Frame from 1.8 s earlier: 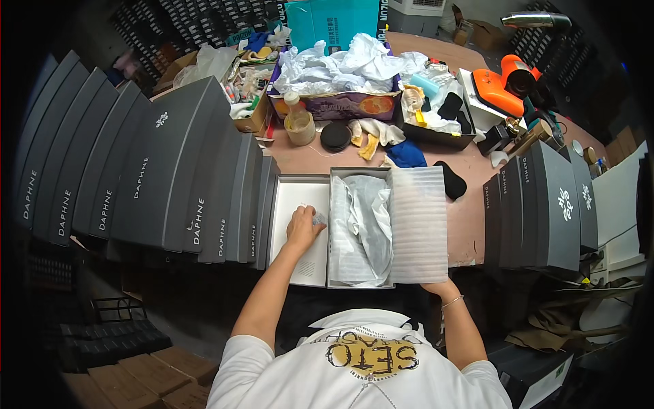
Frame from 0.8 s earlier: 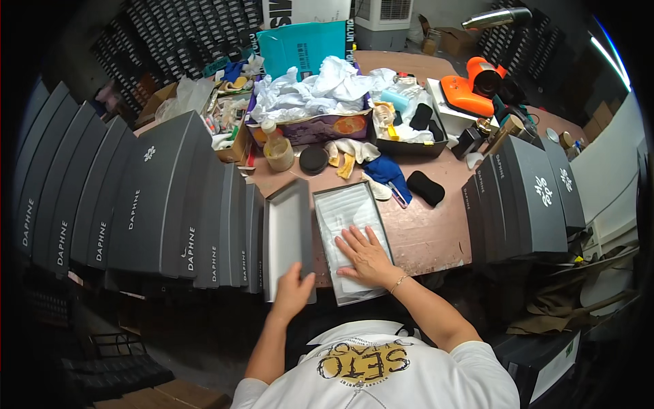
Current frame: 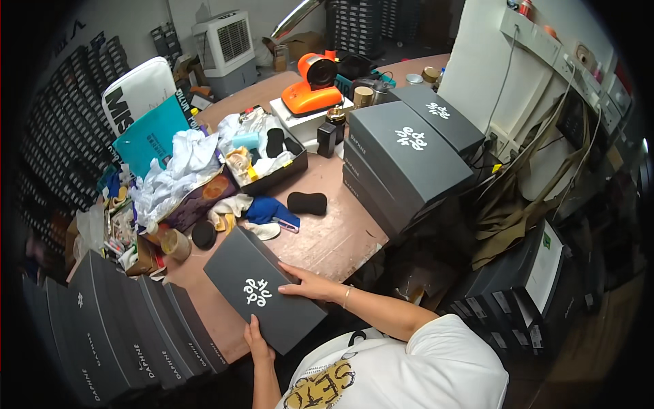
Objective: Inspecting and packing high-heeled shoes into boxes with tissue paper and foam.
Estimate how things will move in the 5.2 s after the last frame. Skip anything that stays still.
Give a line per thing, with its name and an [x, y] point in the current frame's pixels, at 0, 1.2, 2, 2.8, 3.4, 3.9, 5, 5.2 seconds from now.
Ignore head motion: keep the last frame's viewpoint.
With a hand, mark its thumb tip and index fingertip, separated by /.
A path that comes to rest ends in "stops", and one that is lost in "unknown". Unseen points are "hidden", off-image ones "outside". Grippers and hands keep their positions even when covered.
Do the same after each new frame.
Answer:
grey shoebox lid with large white logo: [265, 289] [411, 121] stops
grey shoebox base: hidden [136, 355] [278, 294] [259, 278] stops
grey DAPHNE shoebox lid: [97, 332] [105, 313] [259, 267] [206, 301] stops
white ribbed foam sheet: hidden hidden hidden [300, 226] [304, 241] stops
cream high-heeled shoe: hidden hidden hidden [254, 269] [259, 262] [265, 325] [275, 345] [264, 354]
left hand: [252, 312]/[259, 305] [220, 350]/[207, 332] [237, 312]/[239, 304] [232, 336]/[215, 326] [296, 306]/[284, 292] [222, 287]/[247, 283] [245, 331]/[263, 316] [236, 345]/[255, 325]
right hand: [283, 285]/[282, 260] [135, 338]/[113, 333] [289, 250]/[287, 260] [335, 234]/[329, 232] [263, 260]/[255, 248] [268, 307]/[259, 314] [279, 255]/[258, 256] [274, 244]/[256, 236]

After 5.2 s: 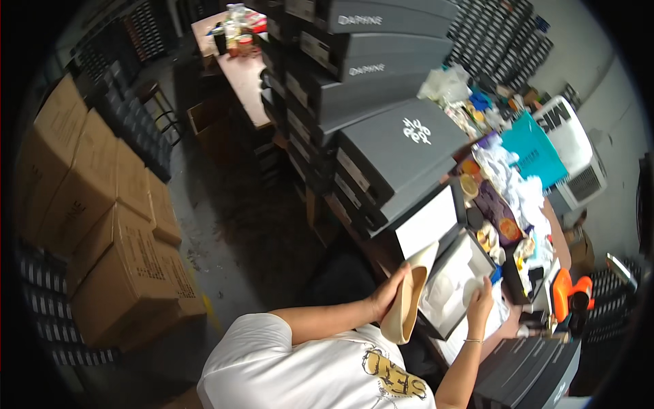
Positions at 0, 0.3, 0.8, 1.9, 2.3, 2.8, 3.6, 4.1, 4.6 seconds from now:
cream high-heeled shoe: [409, 297] [412, 291] [419, 289] [417, 292] [438, 235] hidden hidden [480, 248] [480, 248]
cream high-heeled shoe: [457, 274] [457, 274] [457, 274] [457, 274] [438, 272] [481, 263] [488, 326] [486, 318] [486, 318]
white translucent shoe bag: [443, 286] [443, 286] [443, 286] [443, 286] [437, 271] [457, 235] [441, 248] [443, 276] [437, 292]
left hand: [405, 263]/[423, 282] [396, 259]/[420, 271] [409, 269]/[419, 279] [405, 275]/[411, 278] [435, 215]/[427, 211] [450, 213]/[456, 216] [434, 192]/[443, 199] [432, 235]/[441, 239] [435, 251]/[436, 249]
right hand: [479, 291]/[485, 275] [414, 299]/[422, 279] [422, 307]/[432, 293] [411, 301]/[418, 293] [421, 296]/[438, 284] [457, 271]/[465, 258] [487, 344]/[493, 349] [440, 280]/[450, 270] [426, 291]/[446, 279]

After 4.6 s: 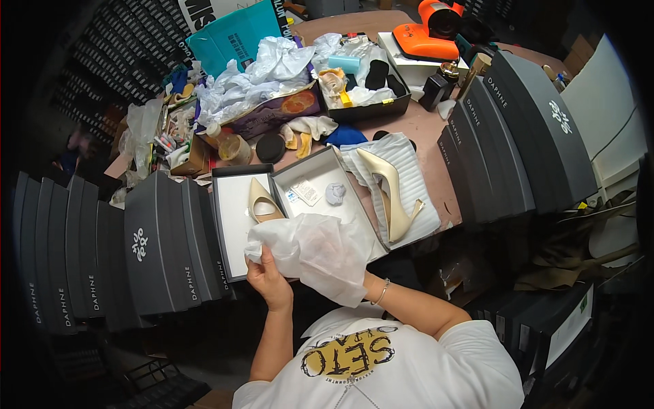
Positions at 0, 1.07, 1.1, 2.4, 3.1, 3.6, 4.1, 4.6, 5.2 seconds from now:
cream high-heeled shoe: [264, 207] [264, 207] [263, 218] [305, 291] [262, 277] [266, 282] [297, 217] [255, 210] [255, 210]
cream high-heeled shoe: [391, 194] [391, 194] [391, 194] [391, 194] [391, 194] [391, 194] [380, 178] [344, 240] [306, 248]
white translucent shoe bag: [315, 254] [336, 225] [336, 226] [323, 230] stops
crumpled paper ball: [335, 193] [335, 193] [335, 193] [335, 193] [325, 186] [298, 253] hidden hidden hidden
crumpled paper ball: hidden hidden hidden hidden hidden hidden hidden [329, 219] [290, 238]
left hand: [262, 248]/[265, 238] [282, 222]/[274, 213] [276, 221]/[266, 213] [298, 263]/[314, 252] [270, 262]/[298, 250] [295, 263]/[309, 251] [295, 214]/[300, 201] [303, 221]/[333, 205] [282, 252]/[295, 236]
right hand: [307, 268]/[300, 243] [346, 242]/[336, 232] [347, 247]/[335, 238] [294, 249]/[266, 228] [327, 203]/[323, 191] [307, 255]/[297, 230] [358, 212]/[369, 164] [361, 233]/[354, 205] [309, 248]/[308, 240]

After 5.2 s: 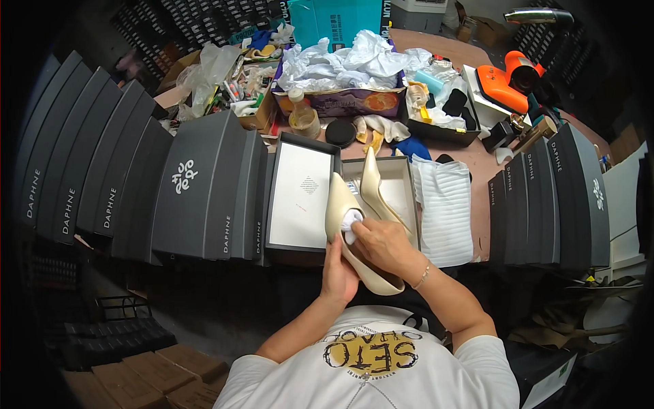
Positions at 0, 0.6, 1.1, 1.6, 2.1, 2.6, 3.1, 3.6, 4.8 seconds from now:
cream high-heeled shoe: [379, 194] [379, 194] [379, 194] [379, 194] [379, 194] [379, 194] [379, 194] [379, 194] [397, 239]
cream high-heeled shoe: [356, 237] [364, 240] [355, 240] [373, 254] [361, 241] [361, 239] [365, 243] [362, 237] [348, 252]
crumpled paper ball: [352, 222] [401, 186] [401, 186] [401, 186] [396, 188] [382, 204] [361, 228] [358, 219] hidden
left hand: [333, 234]/[347, 223] [336, 233]/[356, 224] [341, 247]/[355, 238] [368, 253]/[357, 235] [351, 249]/[352, 232] [355, 246]/[349, 228] [358, 255]/[355, 234] [353, 256]/[354, 229] [349, 250]/[372, 275]
right hand: [362, 238]/[365, 230] [369, 231]/[367, 222] [359, 221]/[353, 197] [351, 212]/[337, 187] [396, 185]/[399, 183] [360, 237]/[357, 228] [366, 235]/[369, 195] [361, 217]/[365, 186] [416, 261]/[400, 250]

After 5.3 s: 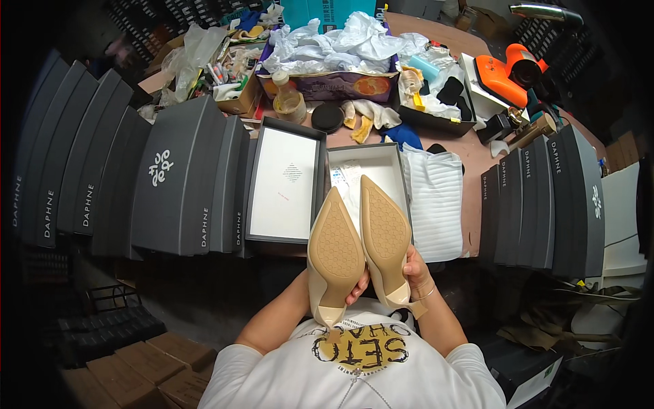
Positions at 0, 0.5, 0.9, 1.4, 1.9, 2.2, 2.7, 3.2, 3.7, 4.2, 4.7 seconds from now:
cream high-heeled shoe: [386, 242] [386, 244] [391, 246] [392, 244] [387, 231] [390, 232] [471, 198] [479, 215] stops
cream high-heeled shoe: [335, 256] [334, 259] [334, 257] [336, 256] [338, 252] [339, 252] [320, 243] [460, 202] [462, 213] [451, 221] [454, 223]
white translucent shoe bag: [391, 240] [391, 240] [391, 240] [391, 240] [391, 240] [391, 240] [391, 240] [380, 230] [345, 265] [379, 197] [379, 196]
left hand: [343, 255]/[357, 281] [342, 259]/[356, 285] [338, 246]/[363, 276] [338, 242]/[365, 273] [349, 233]/[364, 242] [351, 231]/[363, 237] [324, 220]/[334, 213] [371, 231]/[372, 214] [325, 255]/[334, 249] [342, 191]/[328, 158] [376, 229]/[389, 220]
right hand: [400, 267]/[385, 257] [400, 269]/[386, 260] [407, 273]/[390, 262] [408, 269]/[390, 257] [400, 238]/[383, 231] [401, 236]/[387, 229] [465, 207]/[472, 194] [438, 255]/[448, 218] [466, 262]/[453, 230] [458, 263]/[443, 236] [477, 266]/[445, 227]

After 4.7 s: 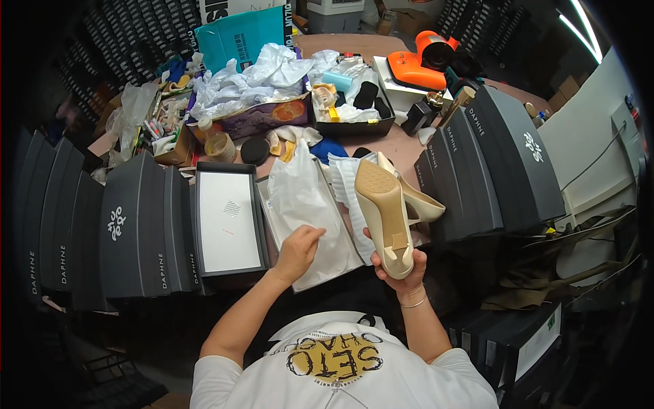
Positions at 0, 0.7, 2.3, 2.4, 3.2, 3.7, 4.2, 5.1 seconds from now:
cream high-heeled shoe: [385, 215] [331, 252] [351, 229] [351, 226] [267, 213] [407, 214] [315, 209] hidden
white translucent shoe bag: [309, 210] [300, 234] [313, 244] [312, 244] [272, 224] [398, 225] [315, 224] [312, 274]
white translucent shoe bag: hidden hidden hidden hidden hidden [318, 240] [239, 205] [289, 221]
left hand: [316, 241]/[326, 230] [289, 230]/[279, 235] [263, 249]/[275, 240] [260, 250]/[273, 244] [274, 272]/[287, 251] [325, 279]/[332, 250] [212, 203]/[224, 190] [253, 212]/[250, 193]
right hand: [420, 248]/[380, 221] [348, 274]/[333, 252] [373, 249]/[362, 241] [372, 249]/[361, 241] [280, 282]/[277, 259] [407, 236]/[414, 207] [324, 244]/[324, 212] [308, 246]/[306, 235]

